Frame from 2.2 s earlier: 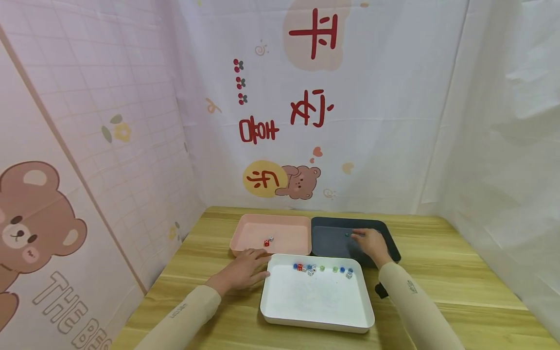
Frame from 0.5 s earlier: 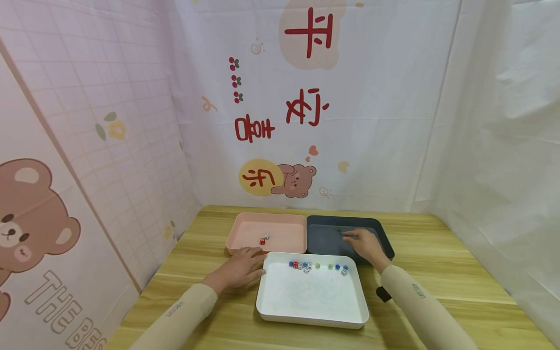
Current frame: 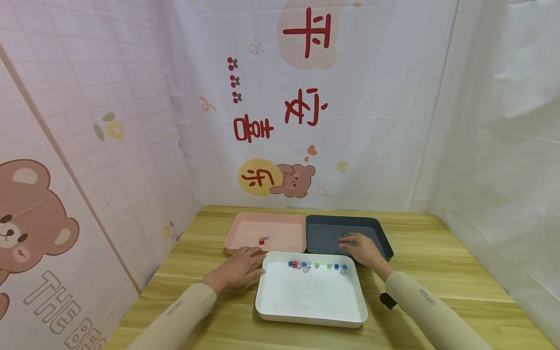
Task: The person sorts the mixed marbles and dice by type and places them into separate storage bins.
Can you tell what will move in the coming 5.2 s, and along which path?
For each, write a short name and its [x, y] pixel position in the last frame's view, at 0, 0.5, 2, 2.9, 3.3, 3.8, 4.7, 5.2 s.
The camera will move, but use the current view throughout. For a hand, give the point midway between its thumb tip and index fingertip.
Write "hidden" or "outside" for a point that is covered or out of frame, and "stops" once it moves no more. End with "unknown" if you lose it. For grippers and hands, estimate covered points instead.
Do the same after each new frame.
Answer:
green glass marble: [329, 265] [329, 265] [330, 265] [329, 263] [329, 258] [330, 254] [344, 240] [347, 236]
right hand: [341, 245] [340, 252] [331, 273] [330, 269] [329, 263] [330, 257] [345, 243] [348, 237]

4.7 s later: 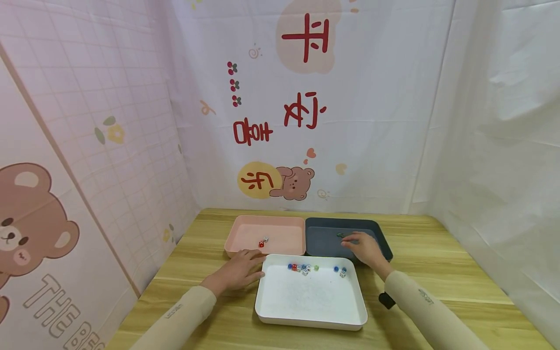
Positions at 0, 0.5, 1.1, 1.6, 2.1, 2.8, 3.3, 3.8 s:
right hand: [344, 245] [347, 239] [346, 236] [349, 234] [353, 237] [349, 241] [342, 245] [338, 260]

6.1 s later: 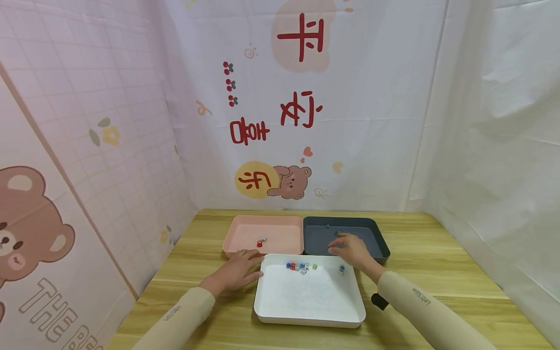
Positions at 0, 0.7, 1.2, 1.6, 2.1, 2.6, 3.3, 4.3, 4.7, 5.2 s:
blue glass marble: [330, 249] [341, 237] [345, 236] [343, 235] stops
right hand: [331, 251] [342, 239] [347, 236] [345, 234] [348, 235] [348, 238] [347, 245] [351, 261] stops

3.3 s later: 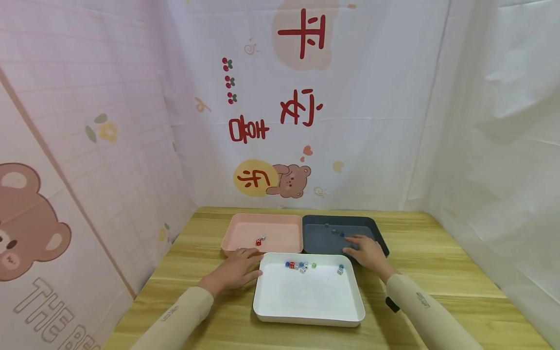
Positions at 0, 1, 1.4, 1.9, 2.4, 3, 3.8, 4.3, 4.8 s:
red die: [292, 265] [292, 265] [292, 265] [292, 265] [292, 265] [292, 265] [292, 268] [289, 261] [264, 243]
left hand: [262, 266] [262, 266] [263, 265] [275, 261] [290, 265] [293, 268] [294, 271] [289, 265] [264, 245]
right hand: [346, 246] [350, 262] stops

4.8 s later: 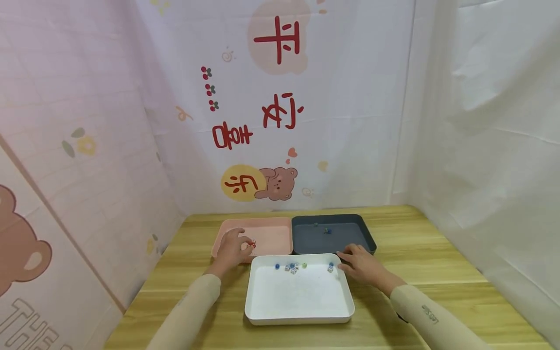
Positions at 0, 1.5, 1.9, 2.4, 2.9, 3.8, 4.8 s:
red die: [252, 246] [240, 242] stops
white die: [287, 267] [287, 267] [287, 267] [287, 267] [287, 267] [287, 266] [277, 255]
left hand: [252, 249] [242, 242] [254, 241] [281, 261] [289, 270] [286, 269] [277, 259]

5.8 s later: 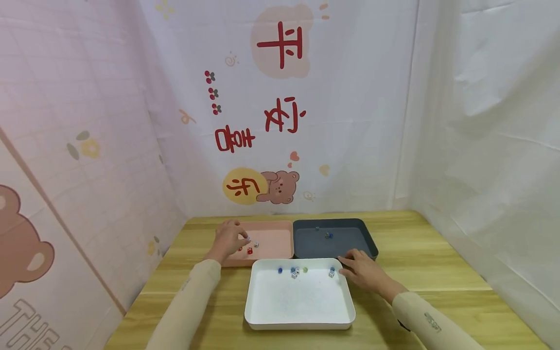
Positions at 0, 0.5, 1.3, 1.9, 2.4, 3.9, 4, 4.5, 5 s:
white die: [248, 240] [243, 240] [246, 244] [239, 254] [239, 254] hidden hidden hidden hidden
left hand: [248, 242] [243, 240] [247, 240] [244, 240] [244, 238] [254, 251] [254, 253] [254, 267] [254, 272]

